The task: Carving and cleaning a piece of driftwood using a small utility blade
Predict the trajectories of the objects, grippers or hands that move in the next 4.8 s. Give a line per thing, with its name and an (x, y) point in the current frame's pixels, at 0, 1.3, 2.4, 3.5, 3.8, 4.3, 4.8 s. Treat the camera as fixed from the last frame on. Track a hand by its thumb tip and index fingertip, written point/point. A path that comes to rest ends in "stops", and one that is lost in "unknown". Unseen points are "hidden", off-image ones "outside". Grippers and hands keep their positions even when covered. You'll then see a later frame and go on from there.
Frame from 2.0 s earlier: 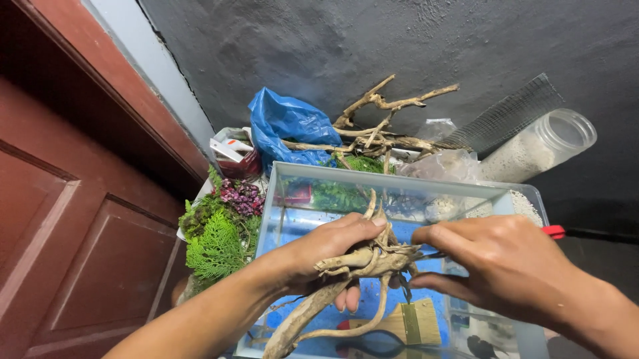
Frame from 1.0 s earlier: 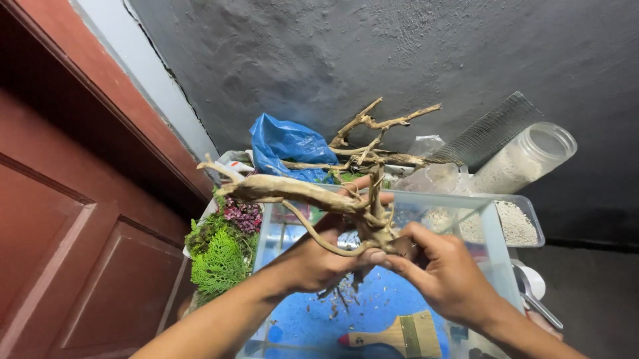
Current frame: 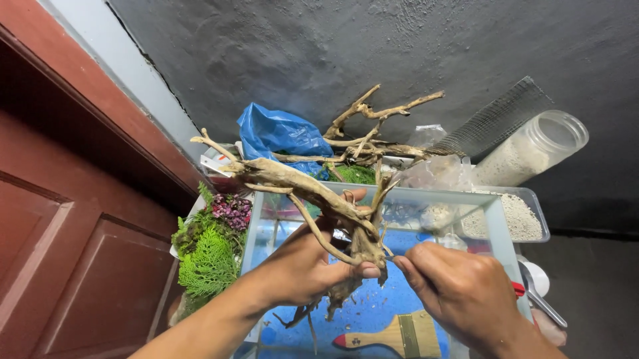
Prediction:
red utility knife: (515, 289) (394, 252) (513, 296) (389, 253) (500, 289) (383, 252) (388, 249)
left hand: (369, 265)/(376, 222) (369, 259)/(361, 213) (372, 262)/(356, 199) (367, 255)/(350, 193) (370, 261)/(357, 193) (373, 272)/(360, 203) (374, 264)/(354, 194)
right hand: (399, 266)/(426, 279) (407, 258)/(403, 260) (414, 258)/(406, 262) (401, 257)/(416, 268) (396, 258)/(417, 270) (391, 257)/(410, 276) (398, 256)/(417, 274)

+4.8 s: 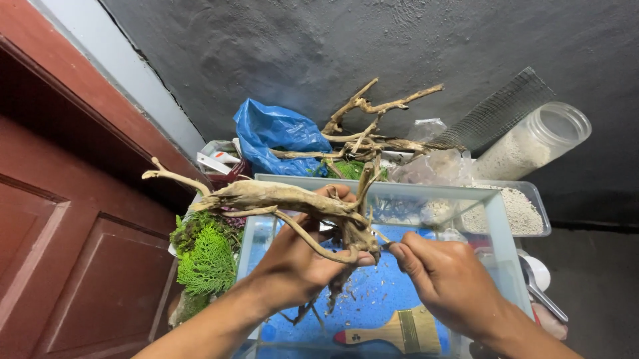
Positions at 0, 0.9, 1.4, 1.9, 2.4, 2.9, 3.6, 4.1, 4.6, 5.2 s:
branching driftwood piece with curved root: (319, 205) (317, 220) (316, 211) (314, 219) (315, 213) (312, 215) (312, 218) (318, 222) (313, 225) (315, 231)
red utility knife: (385, 246) (383, 249) (503, 286) (503, 293) (514, 290) (505, 288) (511, 286) (514, 283) (536, 319) (537, 318)
left hand: (370, 262)/(350, 191) (375, 267)/(362, 211) (374, 263)/(353, 205) (373, 266)/(353, 205) (378, 266)/(354, 206) (372, 262)/(349, 202) (372, 261)/(350, 203) (372, 263)/(355, 205) (371, 263)/(355, 201) (374, 268)/(357, 205)
right hand: (396, 253)/(415, 271) (389, 254)/(408, 285) (394, 259)/(415, 270) (389, 263)/(414, 278) (389, 259)/(420, 274) (391, 259)/(414, 269) (384, 262)/(417, 276) (382, 258)/(416, 274) (397, 256)/(415, 268) (390, 258)/(412, 278)

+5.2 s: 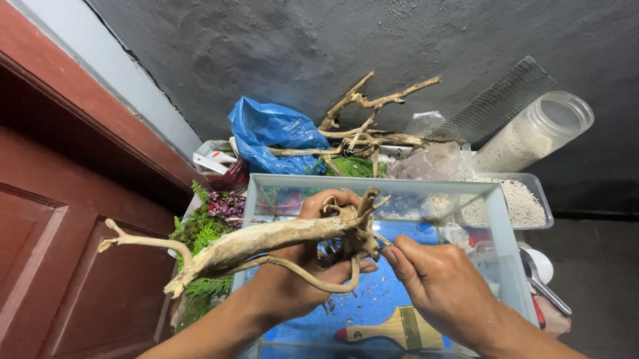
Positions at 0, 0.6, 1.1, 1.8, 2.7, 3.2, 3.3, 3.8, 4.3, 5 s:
branching driftwood piece with curved root: (310, 230) (311, 225) (312, 225) (313, 229) (311, 223) (316, 211) (316, 210) (315, 208) (315, 216) (313, 206)
red utility knife: (537, 313) (540, 309) (539, 310) (540, 311) (539, 311) (539, 308) (538, 307) (505, 279) (538, 307) (510, 275)
right hand: (388, 255)/(410, 274) (397, 252)/(416, 267) (391, 257)/(414, 271) (390, 255)/(410, 278) (388, 248)/(411, 284) (392, 256)/(416, 270) (393, 256)/(417, 270) (394, 258)/(421, 272) (386, 252)/(412, 286) (394, 254)/(405, 257)

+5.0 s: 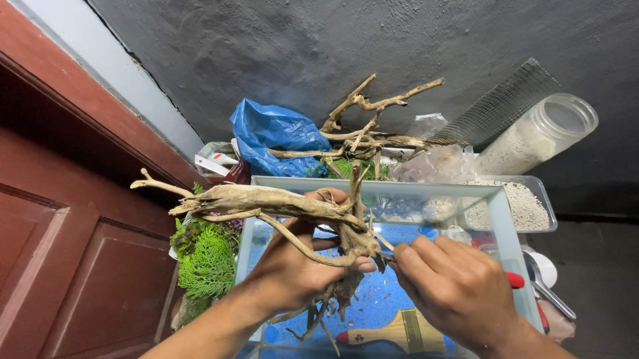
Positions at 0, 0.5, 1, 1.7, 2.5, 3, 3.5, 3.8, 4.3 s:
red utility knife: (513, 280) (516, 288) (508, 290) (382, 253) (506, 286) (384, 255) (385, 255) (515, 292) (509, 293)
left hand: (372, 266)/(348, 209) (370, 265)/(349, 207) (371, 267)/(351, 209) (372, 271)/(356, 210) (373, 274)/(358, 215) (372, 275)/(362, 218) (374, 273)/(358, 213) (373, 272)/(358, 214) (371, 272)/(361, 230)
right hand: (396, 258)/(407, 261) (398, 253)/(408, 257) (393, 260)/(417, 272) (388, 254)/(414, 293) (397, 262)/(422, 278) (390, 253)/(417, 296) (396, 262)/(423, 279) stops

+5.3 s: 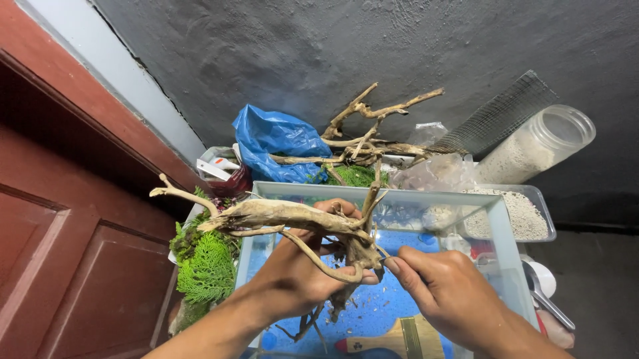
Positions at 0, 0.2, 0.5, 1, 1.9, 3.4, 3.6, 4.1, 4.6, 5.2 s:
branching driftwood piece with curved root: (319, 220) (322, 232) (321, 227) (320, 213) (309, 228) (315, 218) (314, 217) (318, 228) (314, 224) (317, 238)
red utility knife: (382, 259) (382, 260) (382, 258) (521, 271) (394, 262) (532, 321) (538, 321) (389, 259) stops
left hand: (375, 279)/(358, 216) (373, 282)/(360, 223) (374, 282)/(358, 223) (372, 278)/(360, 233) (368, 279)/(355, 215) (371, 277)/(354, 218) (372, 278)/(355, 219) (372, 286)/(362, 224) (375, 281)/(359, 218) (373, 286)/(363, 224)
right hand: (392, 266)/(420, 287) (388, 262)/(411, 302) (388, 260)/(415, 297) (386, 280)/(414, 271) (405, 278)/(423, 285) (398, 271)/(423, 278) (397, 272)/(422, 281) (394, 273)/(415, 282) (398, 269)/(424, 287) (392, 266)/(415, 306)

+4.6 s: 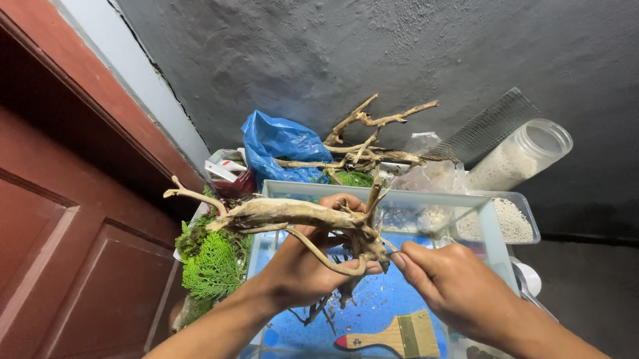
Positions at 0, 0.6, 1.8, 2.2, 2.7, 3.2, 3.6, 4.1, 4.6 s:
branching driftwood piece with curved root: (321, 216) (324, 229) (322, 226) (322, 218) (322, 216) (327, 215) (325, 211) (327, 212) (331, 218)
red utility knife: (388, 255) (386, 253) (386, 251) (391, 251) (387, 256) (532, 268) (534, 260) (535, 253) (542, 243)
left hand: (377, 268)/(363, 212) (375, 273)/(366, 217) (376, 271)/(365, 217) (375, 268)/(362, 211) (375, 271)/(362, 212) (378, 274)/(366, 226) (374, 273)/(366, 228) (375, 276)/(369, 247) (381, 282)/(372, 227)
right hand: (397, 262)/(420, 279) (391, 258)/(412, 296) (390, 256)/(418, 295) (401, 260)/(427, 277) (396, 265)/(416, 279) (413, 260)/(424, 276) (401, 257)/(428, 269) (417, 258)/(426, 269) (422, 264)/(434, 271)

